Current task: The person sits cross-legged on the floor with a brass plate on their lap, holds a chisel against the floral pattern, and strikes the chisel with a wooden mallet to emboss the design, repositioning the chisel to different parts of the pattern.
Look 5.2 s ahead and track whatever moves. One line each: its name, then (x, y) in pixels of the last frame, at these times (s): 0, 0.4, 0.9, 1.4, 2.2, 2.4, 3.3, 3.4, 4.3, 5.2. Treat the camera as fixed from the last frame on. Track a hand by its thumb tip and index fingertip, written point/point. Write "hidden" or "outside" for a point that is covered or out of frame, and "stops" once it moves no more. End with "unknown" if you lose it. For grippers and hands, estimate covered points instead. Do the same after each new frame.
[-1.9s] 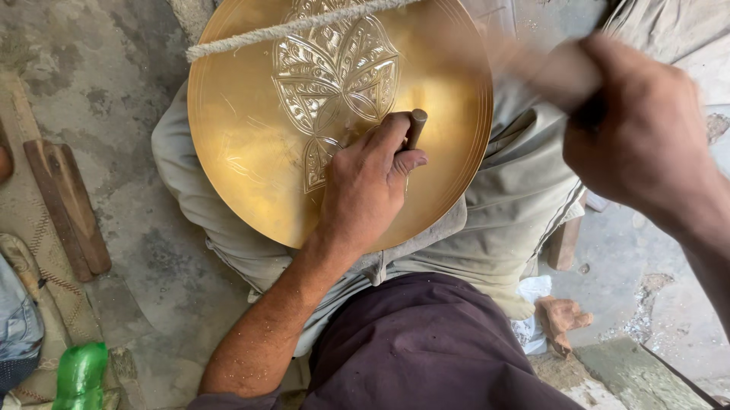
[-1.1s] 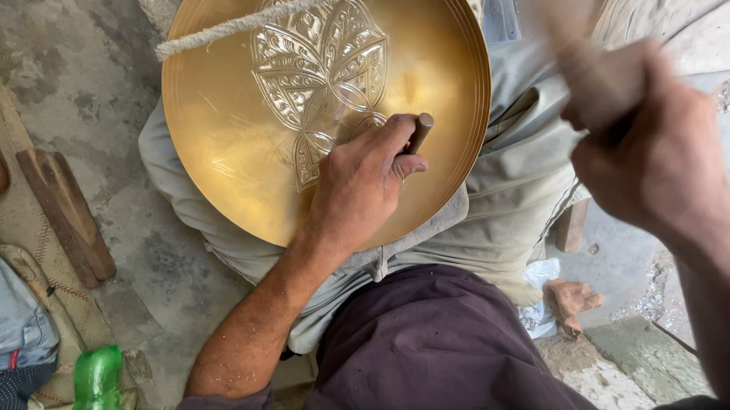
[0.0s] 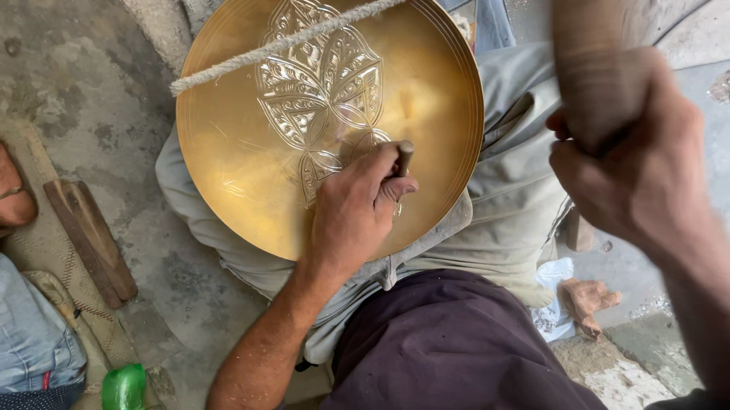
small metal chisel: (401, 162) (402, 137) (415, 179) (418, 209) (413, 236) (394, 219) (351, 189) (352, 194) (326, 202) (142, 336)
flat wooden mallet: (593, 68) (565, 20) (502, 146) (570, 170) (550, 238) (503, 209) (462, 176) (464, 179) (433, 178) (512, 241)
left hand: (418, 181)/(408, 152) (421, 157)/(402, 137) (426, 199)/(412, 168) (421, 225)/(421, 203) (385, 233)/(412, 230) (381, 231)/(389, 217) (354, 211)/(344, 193) (355, 214)/(347, 197) (332, 226)/(318, 211) (161, 334)/(147, 323)
right hand: (570, 132)/(584, 93) (563, 93)/(581, 52) (576, 157)/(561, 128) (540, 218)/(560, 186) (491, 263)/(509, 244) (484, 240)/(498, 219) (491, 223)/(491, 194) (478, 220)/(491, 182) (449, 235)/(456, 188) (464, 273)/(493, 247)

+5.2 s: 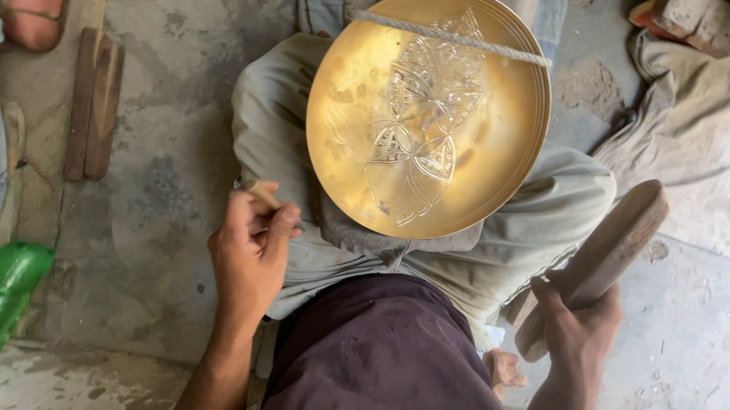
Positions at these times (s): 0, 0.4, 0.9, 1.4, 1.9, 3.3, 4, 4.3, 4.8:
small metal chisel: (269, 200) (335, 138) (347, 123) (370, 90) (374, 84) (349, 110) (359, 73) (352, 79) (347, 77)
flat wooden mallet: (598, 264) (601, 180) (457, 43) (490, 10) outside (427, 13) (468, 3) outside outside
left hand: (292, 206)/(276, 191) (361, 143)/(334, 133) (372, 116)/(343, 107) (386, 104)/(368, 84) (383, 101)/(369, 76) (372, 98)/(348, 99) (373, 91)/(358, 70) (371, 89)/(351, 73) (364, 89)/(345, 78)
right hand: (541, 279)/(570, 268) (552, 230)/(579, 200) (518, 5)/outside (544, 37)/outside (533, 41)/outside outside (523, 29)/outside (517, 2)/outside (507, 3)/outside

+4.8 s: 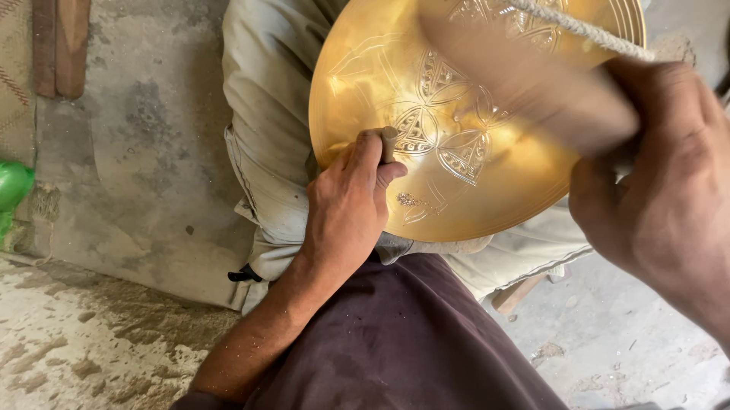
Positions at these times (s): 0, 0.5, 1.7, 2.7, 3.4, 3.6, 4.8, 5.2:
engraved brass plate: (474, 91) (474, 91) (474, 91) (474, 91) (474, 91) (474, 91) (451, 113) (498, 204)
small metal chisel: (387, 147) (376, 152) (358, 180) (370, 162) (368, 164) (375, 165) hidden hidden
flat wooden mallet: (542, 91) (492, 117) (459, 125) (482, 88) (481, 112) (484, 119) (459, 296) (459, 296)
left hand: (405, 165)/(384, 149) (396, 164)/(371, 148) (384, 175)/(361, 176) (394, 175)/(368, 166) (394, 179)/(364, 178) (399, 183)/(369, 178) (318, 145)/(299, 156) (366, 222)/(333, 226)
right hand: (611, 137)/(587, 87) (591, 111)/(587, 54) (543, 108)/(507, 45) (563, 116)/(563, 51) (555, 96)/(520, 76) (574, 93)/(550, 44) (552, 228)/(536, 201) (615, 274)/(599, 252)

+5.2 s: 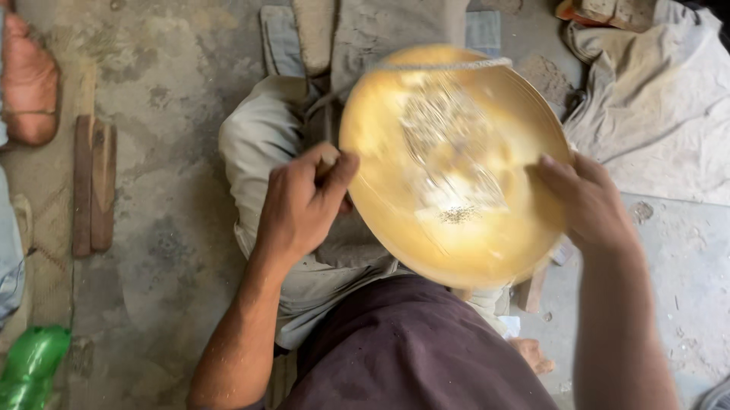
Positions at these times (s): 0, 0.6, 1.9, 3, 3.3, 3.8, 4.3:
engraved brass plate: (456, 166) (637, 339) (404, 146) (386, 127) (382, 110) stops
small metal chisel: hidden (354, 124) (424, 46) outside (336, 118) (379, 114) (385, 115)
flat wooden mallet: (464, 249) (464, 249) (464, 249) (464, 249) (465, 240) (553, 147) (513, 31)
white rope: (443, 65) (426, 106) (443, 49) (382, 28) stops
left hand: (353, 160)/(336, 186) (368, 124)/(357, 96) (428, 49)/(415, 46) outside (355, 119)/(342, 113) (392, 132)/(378, 105) (388, 133)/(381, 111)
right hand: (542, 156)/(532, 157) (680, 324)/(702, 322) (491, 110)/(477, 127) (469, 133)/(471, 139) (469, 177)/(472, 163) (539, 147)/(556, 143) (520, 68)/(511, 42)

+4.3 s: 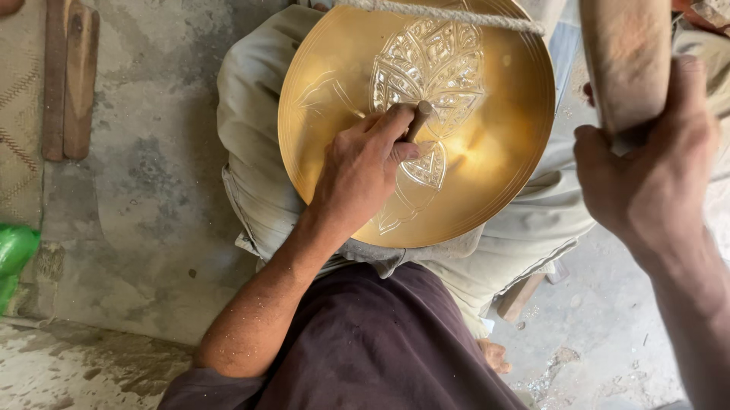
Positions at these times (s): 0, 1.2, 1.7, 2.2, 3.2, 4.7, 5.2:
small metal chisel: (416, 122) (396, 142) (384, 141) (385, 154) (390, 182) (380, 140) (374, 145)
flat wooden mallet: (627, 68) (494, 97) (536, 46) (472, 103) (431, 126) (504, 71) (549, 51)
left hand: (414, 145)/(413, 115) (406, 154)/(391, 131) (401, 156)/(384, 137) (402, 161)/(382, 158) (412, 184)/(392, 188) (392, 151)/(379, 125) (388, 155)/(372, 134)
right hand: (610, 114)/(614, 78) (584, 100)/(569, 62) (580, 90)/(563, 48) (572, 96)/(543, 46) (537, 124)/(514, 102) (562, 101)/(563, 45) (537, 91)/(523, 21)

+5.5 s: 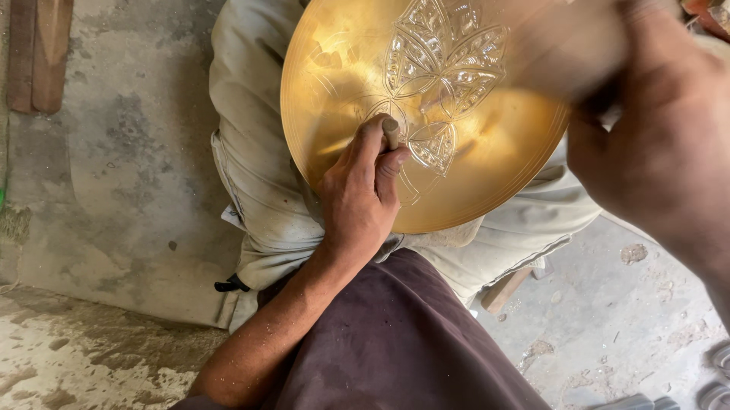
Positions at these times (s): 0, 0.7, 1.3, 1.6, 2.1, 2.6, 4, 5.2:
small metal chisel: (391, 136) (382, 146) (384, 155) (388, 166) (389, 164) (388, 171) (227, 236) (427, 117)
flat wooden mallet: (570, 51) (501, 82) (503, 74) (491, 133) (464, 114) (532, 146) (592, 293) (608, 230)
left hand: (406, 147)/(391, 120) (401, 157)/(385, 135) (405, 165)/(387, 156) (407, 167)/(387, 169) (410, 172)/(394, 169) (411, 182)/(396, 167) (237, 243)/(231, 220) (435, 146)/(438, 106)
right hand: (553, 85)/(586, 12) (568, 99)/(572, 25) (563, 115)/(548, 83) (587, 135)/(563, 116) (555, 121)/(541, 74) (618, 158)/(613, 115) (548, 283)/(560, 278) (546, 246)/(566, 251)

